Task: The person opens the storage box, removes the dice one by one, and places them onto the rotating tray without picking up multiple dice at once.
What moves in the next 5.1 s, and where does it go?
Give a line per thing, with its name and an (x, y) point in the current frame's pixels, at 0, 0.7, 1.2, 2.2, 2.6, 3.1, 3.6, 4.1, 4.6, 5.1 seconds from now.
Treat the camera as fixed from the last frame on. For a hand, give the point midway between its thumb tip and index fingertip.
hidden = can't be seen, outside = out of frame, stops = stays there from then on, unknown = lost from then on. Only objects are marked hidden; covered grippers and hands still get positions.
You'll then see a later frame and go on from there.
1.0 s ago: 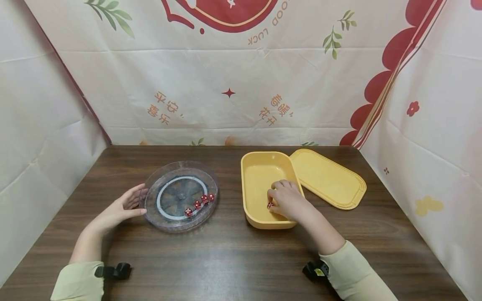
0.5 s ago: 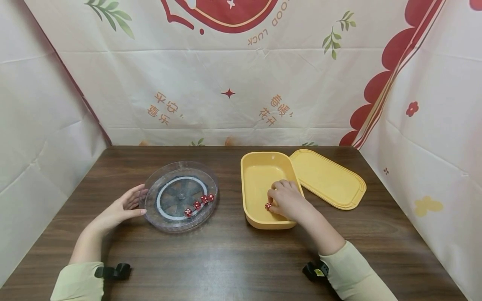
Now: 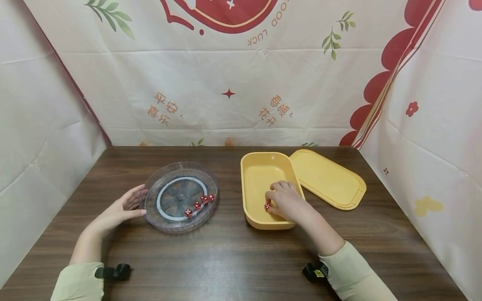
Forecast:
red die with white pips: (267, 207) (268, 203) (264, 198) (252, 197) (245, 195) (234, 197) (223, 199) (212, 202) (205, 204) (202, 207)
right hand: (275, 208) (275, 205) (272, 201) (261, 199) (254, 197) (243, 199) (232, 201) (223, 202) (214, 205) (212, 206)

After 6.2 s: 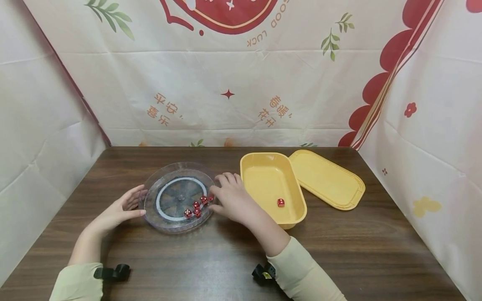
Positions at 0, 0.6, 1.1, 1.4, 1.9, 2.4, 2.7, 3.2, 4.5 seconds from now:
right hand: (218, 203) (227, 201) (239, 199) (247, 200) (257, 198) (267, 197) (274, 197) (280, 198) (286, 203)

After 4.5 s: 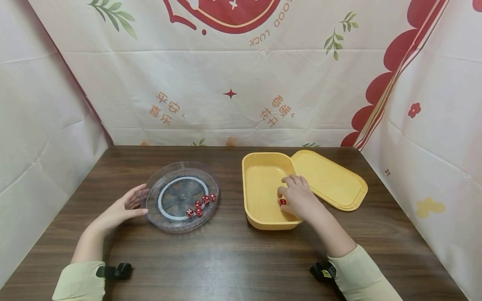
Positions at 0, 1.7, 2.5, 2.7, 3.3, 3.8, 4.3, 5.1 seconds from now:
red die with white pips: (282, 201) (283, 200) (277, 200) (274, 199) (268, 194) (257, 192) (244, 191) (224, 196)
right hand: (288, 204) (291, 203) (284, 202) (282, 202) (275, 197) (265, 194) (253, 192) (233, 196)

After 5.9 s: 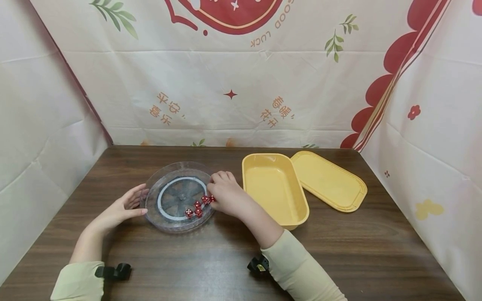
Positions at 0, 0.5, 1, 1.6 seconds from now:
red die with white pips: (212, 199) (207, 202) (204, 208) (204, 208)

